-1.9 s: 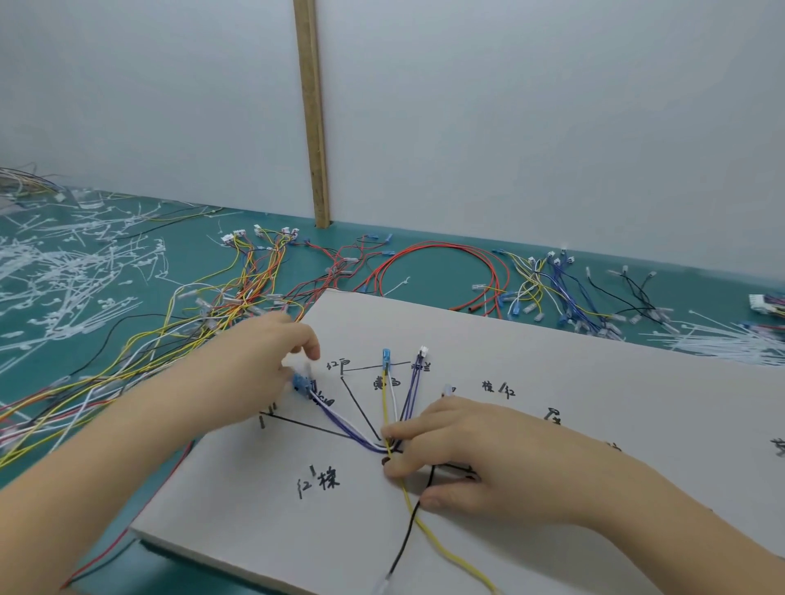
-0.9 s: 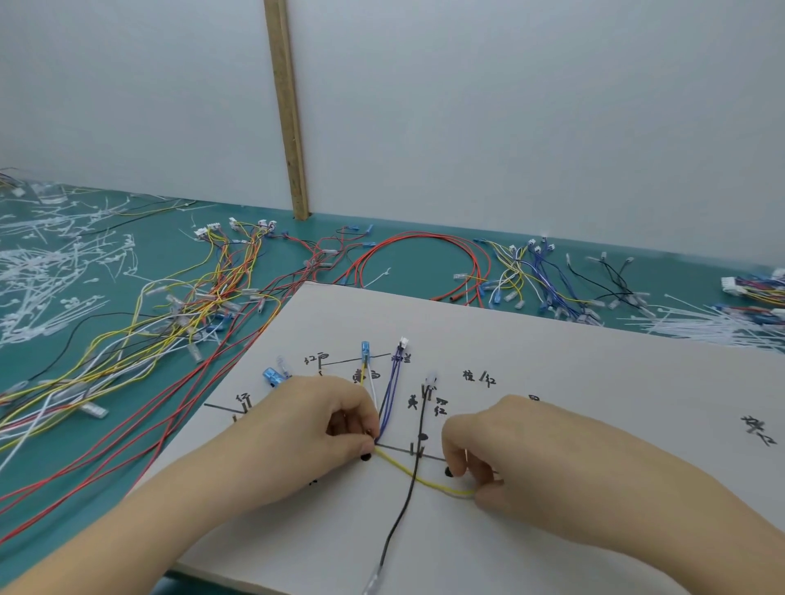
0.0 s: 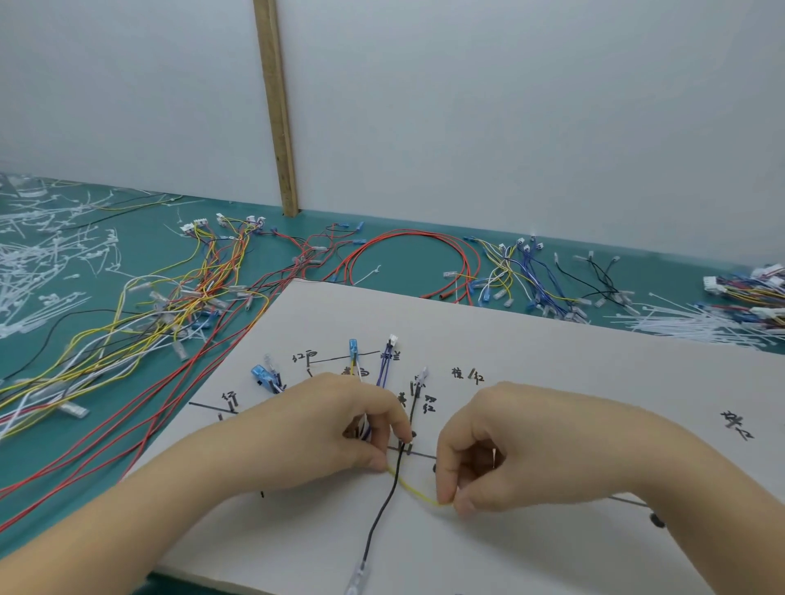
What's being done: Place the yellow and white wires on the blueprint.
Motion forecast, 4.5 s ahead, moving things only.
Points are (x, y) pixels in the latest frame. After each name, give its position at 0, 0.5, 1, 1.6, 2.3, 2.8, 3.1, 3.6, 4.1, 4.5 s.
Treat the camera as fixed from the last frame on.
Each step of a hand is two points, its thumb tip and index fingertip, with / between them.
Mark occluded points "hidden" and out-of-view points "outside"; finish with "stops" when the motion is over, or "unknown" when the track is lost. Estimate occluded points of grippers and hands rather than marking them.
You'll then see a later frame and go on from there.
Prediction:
yellow and white wires with blue connector: (395, 476) (362, 483) (359, 484) (371, 438) (360, 415) (334, 420) (373, 426) (385, 450) (409, 455) (408, 453)
short black wire: (396, 481) (404, 497) (410, 497) (407, 477) (405, 429) (414, 457) (398, 494) (396, 475) stops
left hand: (396, 456)/(421, 444) (364, 470)/(401, 455) (360, 463)/(373, 472) (356, 425)/(381, 425) (346, 412)/(365, 423) (310, 437)/(317, 462) (356, 443)/(370, 441) (369, 454)/(395, 425) (397, 464)/(364, 488) (421, 457)/(397, 421)
right hand: (444, 501)/(430, 501) (395, 478)/(371, 495) (407, 474)/(384, 489) (401, 527)/(389, 512) (403, 467)/(421, 480) (410, 464)/(422, 472) (418, 485)/(392, 500) (428, 461)/(422, 442) (449, 418)/(449, 432) (420, 378)/(422, 362)

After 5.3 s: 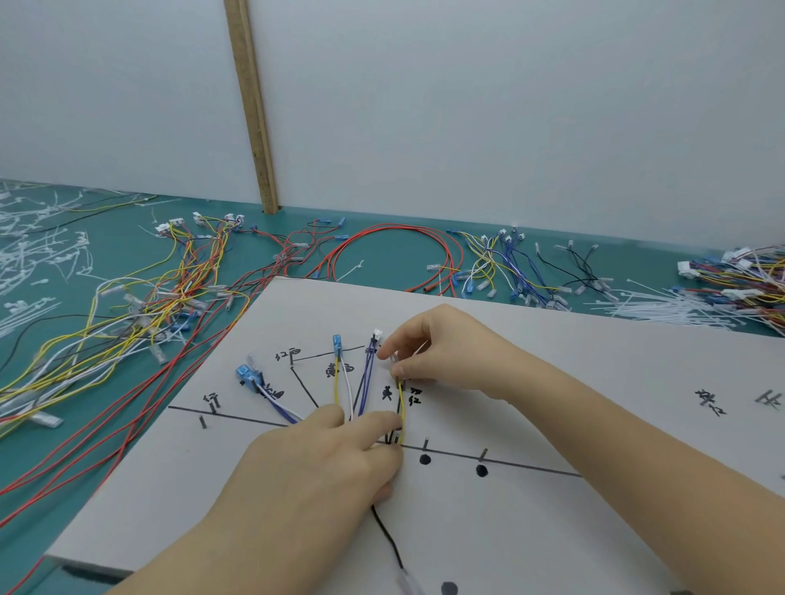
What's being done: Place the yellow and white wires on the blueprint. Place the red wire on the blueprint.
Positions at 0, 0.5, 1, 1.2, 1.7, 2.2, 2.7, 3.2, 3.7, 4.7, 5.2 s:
yellow and white wires with blue connector: (402, 429) (403, 413) (388, 448) (387, 447) (388, 445) (367, 449) stops
red wire: hidden hidden hidden hidden hidden (388, 220) (387, 218) (379, 238) (485, 291) (537, 310) (563, 334)
left hand: (387, 485)/(374, 500) (394, 518)/(412, 481) (411, 453)/(427, 429) (405, 461)/(426, 433) (415, 486)/(440, 426) (418, 345)/(421, 345) (414, 339)/(422, 335) (402, 306)/(419, 292) (300, 229)/(298, 272) (368, 290)/(388, 289) (364, 287)/(363, 247)
right hand: (386, 369)/(371, 359) (390, 365)/(378, 367) (402, 377)/(382, 377) (400, 379)/(375, 370) (404, 360)/(379, 356) (443, 267)/(419, 265) (440, 222)/(431, 221) (410, 309)/(425, 300) (489, 297)/(490, 299) (516, 276)/(492, 248) (545, 294)/(527, 251)

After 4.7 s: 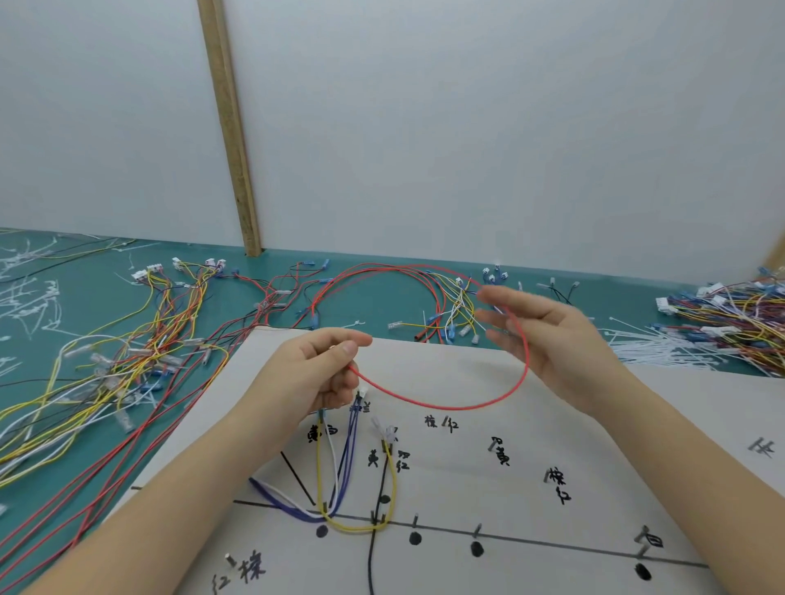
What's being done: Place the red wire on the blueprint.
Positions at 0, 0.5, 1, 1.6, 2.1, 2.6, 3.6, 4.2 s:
red wire: (526, 362) (554, 390) (528, 466) (518, 494) (506, 585) (427, 570) (586, 534) (461, 532)
left hand: (353, 345)/(373, 344) (348, 341)/(346, 299) (336, 328)/(358, 307) (247, 347)/(250, 330) (166, 421)/(195, 405) (169, 450)/(170, 464) (185, 466)/(198, 471) (319, 490)/(338, 491)
right hand: (502, 325)/(478, 300) (533, 350)/(513, 308) (535, 471)/(521, 461) (526, 465)/(475, 457) (206, 498)/(195, 449) (223, 481)/(200, 482) (277, 498)/(248, 506) (462, 523)/(468, 563)

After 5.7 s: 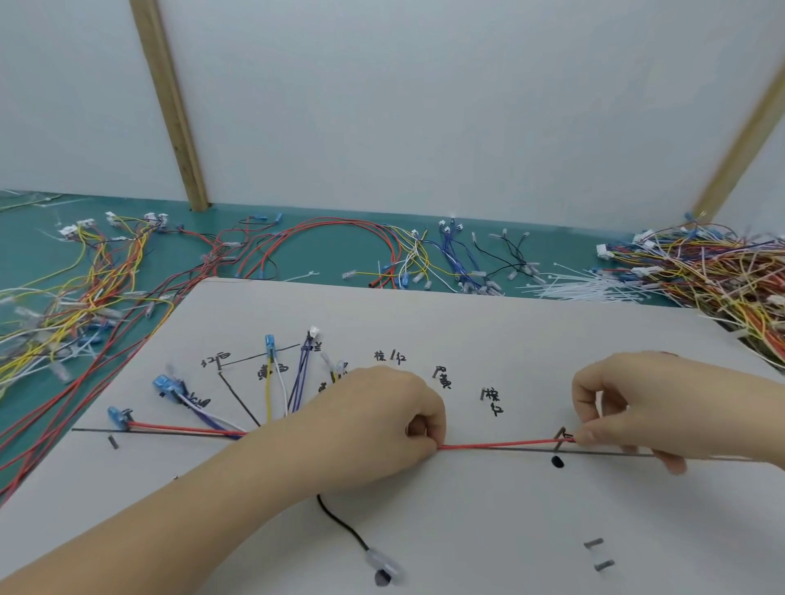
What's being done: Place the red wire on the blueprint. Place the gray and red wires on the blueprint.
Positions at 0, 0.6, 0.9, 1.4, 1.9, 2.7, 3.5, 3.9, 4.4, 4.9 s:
red wire: (472, 447) (461, 446) (468, 444) (406, 428) stops
gray and red wires with blue connector: hidden hidden hidden hidden (224, 248) (166, 106) (474, 381) (489, 401) (467, 400) (515, 357)
bunch of red and gray wires: (123, 346) (123, 346) (123, 346) (123, 346) (123, 346) (123, 346) (123, 346) (123, 346) (123, 346) (181, 266)
left hand: (433, 429)/(442, 439) (446, 424)/(455, 432) (466, 421)/(477, 428) (279, 247)/(299, 244) (214, 246)/(220, 236) (165, 100)/(177, 93) (463, 371)/(486, 365) (361, 273)/(366, 241) (446, 300)/(443, 305) (271, 253)/(302, 256)
right hand: (563, 432)/(595, 433) (586, 461)/(595, 439) (561, 431)/(544, 405) (439, 331)/(440, 346) (442, 319)/(448, 331) (439, 333)/(449, 348) (449, 305)/(431, 293) (442, 351)/(419, 301) (442, 304)/(424, 282) (587, 224)/(567, 222)

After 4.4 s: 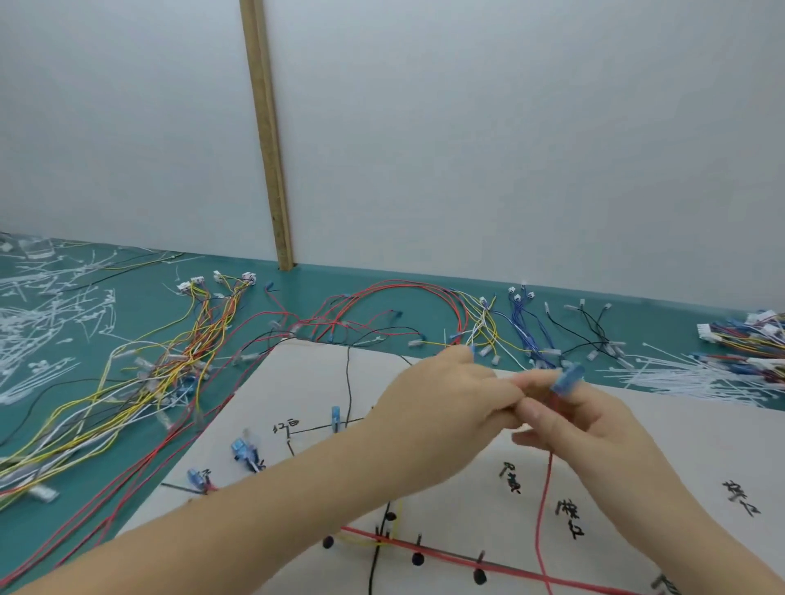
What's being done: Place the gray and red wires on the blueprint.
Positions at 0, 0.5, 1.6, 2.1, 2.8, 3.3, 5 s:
gray and red wires with blue connector: (540, 521) (598, 479) (618, 473) (611, 470) (592, 413) (554, 205) (477, 418)
bunch of red and gray wires: (221, 386) (266, 335) (271, 348) (295, 310) (216, 395) stops
left hand: (517, 399)/(513, 400) (343, 322)/(371, 325) (346, 321)/(359, 314) (352, 288)/(362, 284) (540, 435)/(572, 461) (484, 202)/(502, 226) unknown
right hand: (513, 403)/(494, 380) (687, 332)/(662, 333) (624, 336)/(572, 315) (683, 331)/(667, 330) (777, 284)/(782, 283) outside (667, 269)/(663, 239)

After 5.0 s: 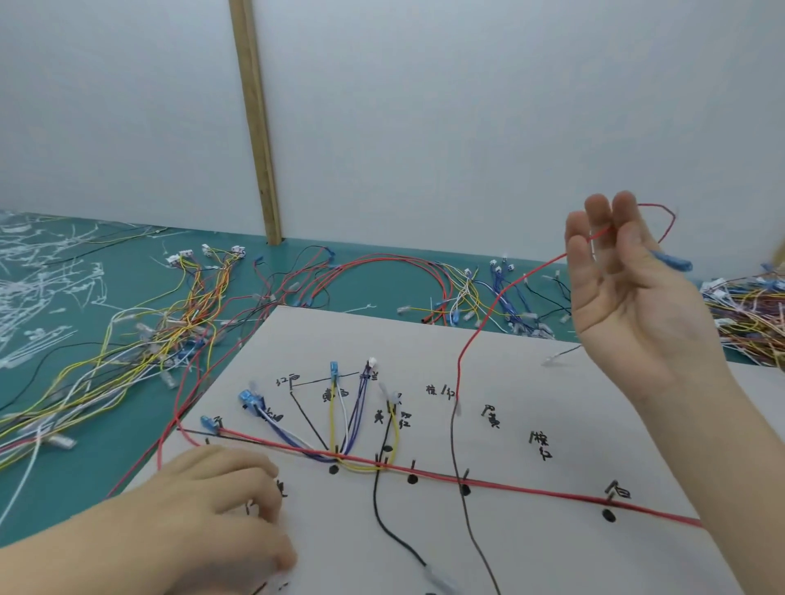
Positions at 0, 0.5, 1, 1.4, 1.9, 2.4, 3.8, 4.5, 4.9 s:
gray and red wires with blue connector: (464, 356) (455, 362) (448, 344) (462, 392) (638, 345) (584, 379) (578, 439) (285, 475) (487, 476)
right hand: (623, 222)/(620, 194) (608, 221)/(604, 194) (503, 235)/(478, 220) (504, 304)/(491, 284) (622, 262)/(562, 258) (704, 313)/(671, 266) (432, 320)/(468, 343) (292, 472)/(272, 481) (283, 492)/(272, 493)

